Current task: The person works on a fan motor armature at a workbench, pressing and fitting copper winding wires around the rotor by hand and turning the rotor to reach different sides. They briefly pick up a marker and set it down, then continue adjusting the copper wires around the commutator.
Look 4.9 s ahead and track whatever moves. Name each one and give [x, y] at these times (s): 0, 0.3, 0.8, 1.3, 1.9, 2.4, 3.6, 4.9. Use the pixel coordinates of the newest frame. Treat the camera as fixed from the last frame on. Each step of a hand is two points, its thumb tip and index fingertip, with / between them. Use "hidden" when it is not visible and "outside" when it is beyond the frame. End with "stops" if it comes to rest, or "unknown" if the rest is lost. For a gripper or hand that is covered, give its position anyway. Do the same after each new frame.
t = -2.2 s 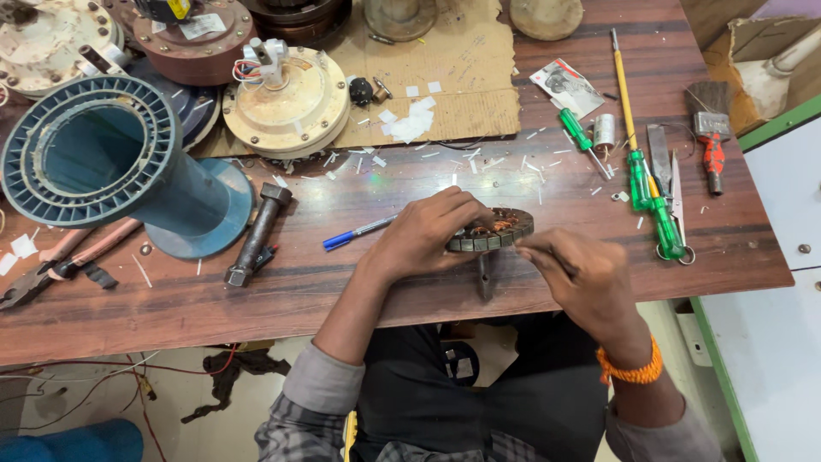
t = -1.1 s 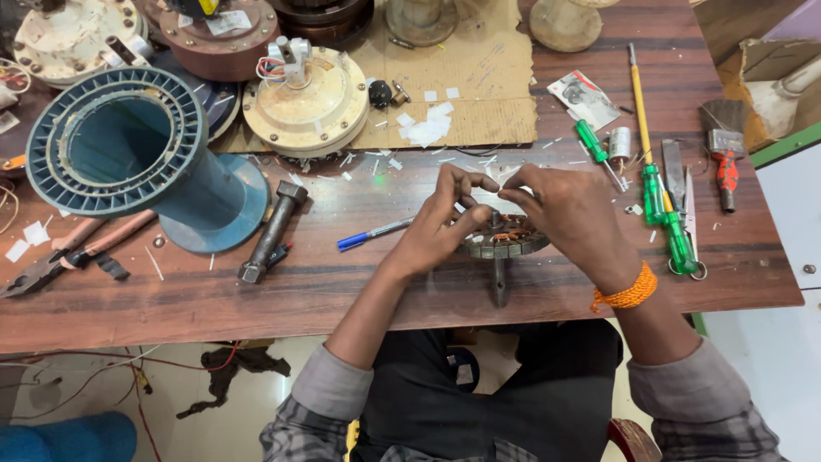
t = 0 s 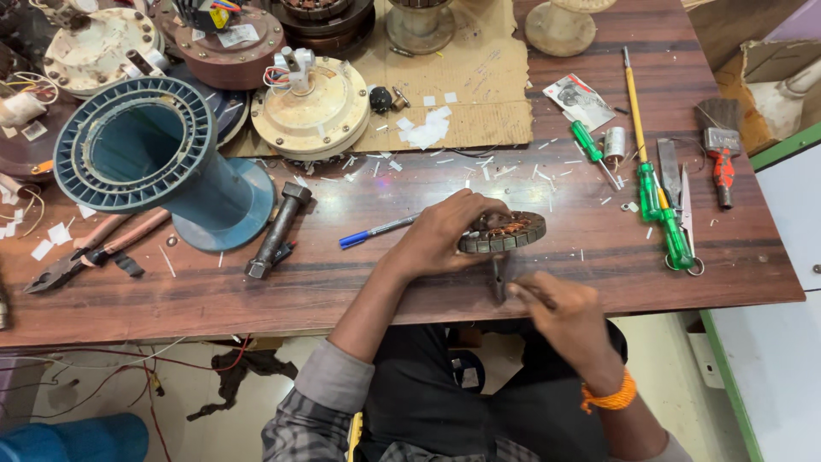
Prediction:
left hand: [498, 255]/[504, 209] [485, 257]/[492, 224] [498, 266]/[487, 233] [498, 227]/[469, 158] [482, 233]/[493, 185] [481, 257]/[495, 228] [488, 231]/[480, 150] [469, 250]/[487, 221]
right hand: [513, 288]/[522, 283] [551, 259]/[553, 252] [513, 198]/[518, 190] [502, 201]/[513, 193] [490, 284]/[500, 278] [553, 270]/[556, 262] [503, 220]/[517, 209] [514, 225]/[518, 217]

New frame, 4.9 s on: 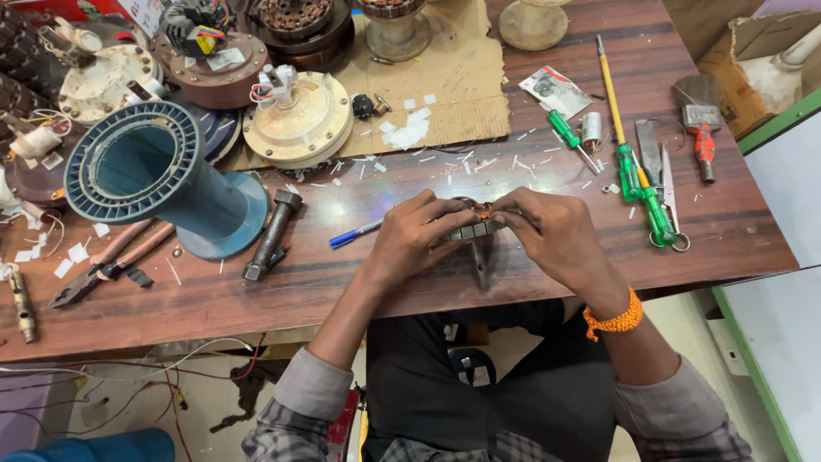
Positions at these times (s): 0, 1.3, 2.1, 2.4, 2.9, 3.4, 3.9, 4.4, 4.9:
left hand: [459, 243]/[472, 214] [464, 223]/[473, 161] [480, 245]/[483, 215] [485, 244]/[482, 218] [470, 199]/[452, 157] [469, 219]/[483, 160] [466, 224]/[476, 200] [478, 247]/[484, 213] [481, 253]/[475, 223]
right hand: [497, 215]/[501, 207] [472, 246]/[485, 233] [551, 251]/[550, 241] [515, 207]/[517, 198] [484, 189]/[495, 179] [476, 236]/[489, 222] [466, 262]/[479, 257] [538, 272]/[537, 261] [509, 204]/[512, 200]

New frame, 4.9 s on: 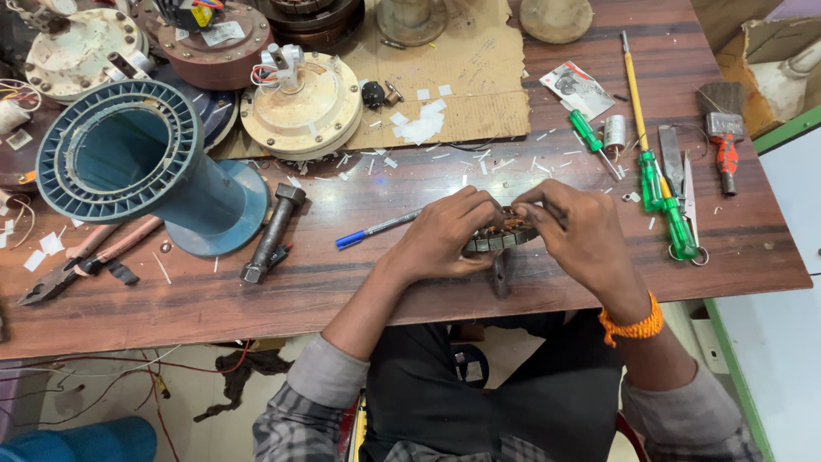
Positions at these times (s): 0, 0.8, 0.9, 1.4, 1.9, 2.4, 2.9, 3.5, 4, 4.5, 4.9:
left hand: [491, 257]/[488, 226] [495, 224]/[499, 209] [485, 227]/[492, 212] [489, 261]/[487, 219] [494, 258]/[489, 222] [498, 261]/[486, 225] [490, 193]/[478, 180] [484, 226]/[498, 212] [493, 257]/[499, 220] [484, 248]/[492, 220] [474, 201]/[475, 192]
right hand: [524, 207]/[527, 203] [504, 238]/[515, 230] [497, 247]/[512, 240] [516, 274]/[520, 268] [546, 243]/[544, 231] [539, 237]/[541, 229] [498, 191]/[506, 183] [488, 261]/[502, 253] [527, 273]/[532, 267] [530, 224]/[534, 218] [504, 200]/[514, 193]

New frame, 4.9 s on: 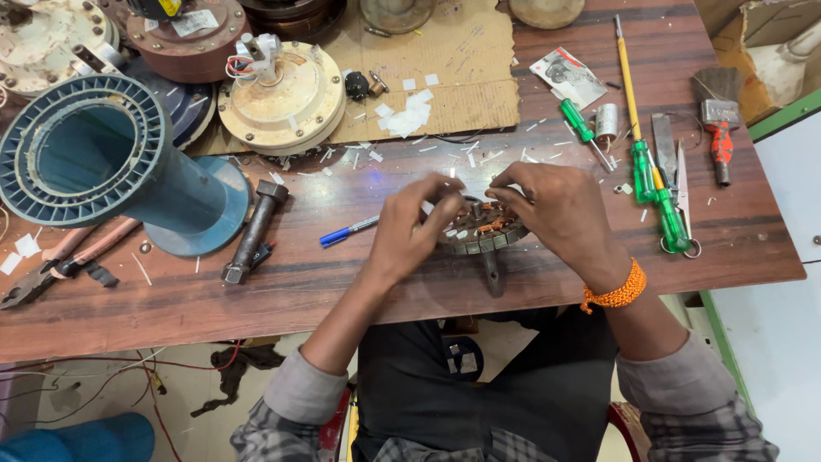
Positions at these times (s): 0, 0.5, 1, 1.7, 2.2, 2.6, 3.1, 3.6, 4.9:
left hand: [462, 195]/[463, 185] [470, 226]/[479, 214] [482, 268]/[482, 219] [468, 256]/[474, 217] [477, 269]/[468, 225] [492, 209]/[498, 199] [466, 228]/[481, 213] [479, 259]/[478, 218] [500, 205]/[499, 181]
right hand: [493, 194]/[504, 186] [492, 233]/[503, 224] [492, 286]/[498, 278] [507, 227]/[507, 218] [482, 194]/[487, 183] [482, 183]/[501, 175] [476, 271]/[483, 260] [516, 277]/[516, 271] [491, 185]/[503, 173]

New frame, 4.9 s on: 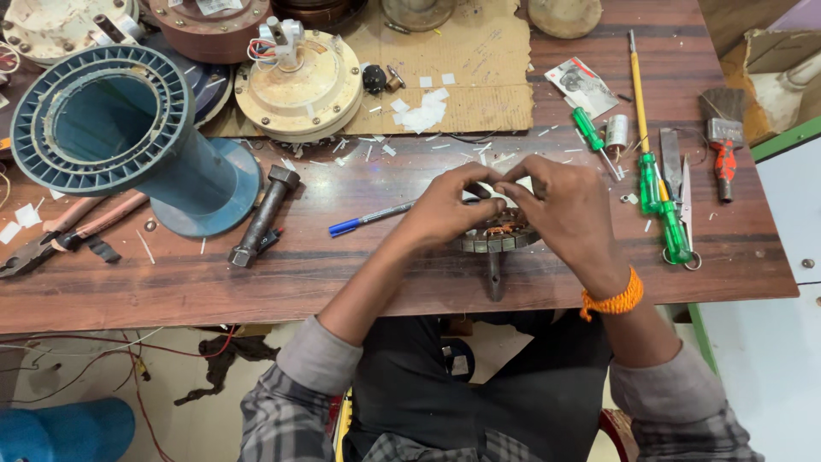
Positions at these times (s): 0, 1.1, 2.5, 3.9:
left hand: [507, 206]/[507, 183] [482, 254]/[490, 220] [478, 230]/[493, 218] [479, 256]/[486, 222]
right hand: [500, 187]/[513, 175] [557, 270]/[556, 267] [488, 261]/[506, 256] [512, 239]/[514, 230]

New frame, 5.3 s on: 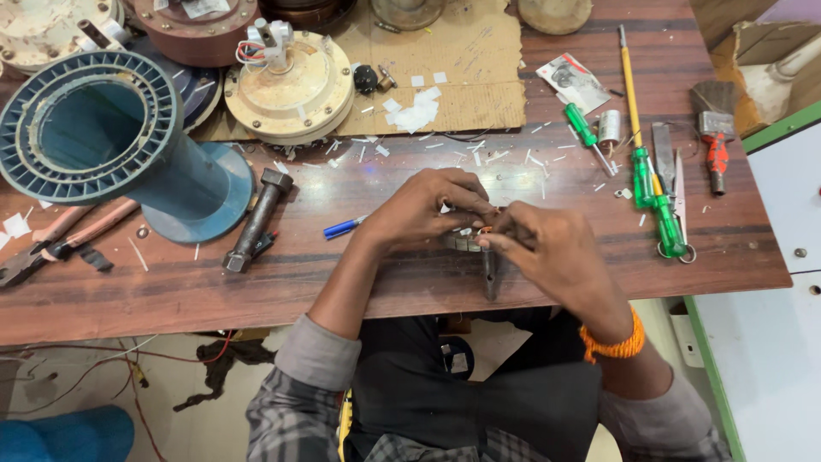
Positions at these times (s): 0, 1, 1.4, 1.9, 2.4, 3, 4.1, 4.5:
left hand: [475, 230]/[493, 216] [477, 255]/[479, 220] [488, 256]/[483, 219] [499, 204]/[492, 171] [474, 226]/[490, 211] [472, 253]/[481, 221] [487, 252]/[484, 220] [470, 187]/[459, 179]
right hand: [482, 239]/[504, 228] [542, 274]/[544, 264] [519, 211]/[527, 206] [494, 185]/[501, 174] [476, 257]/[486, 249] [531, 273]/[536, 266] [514, 203]/[521, 198] [487, 185]/[500, 178]

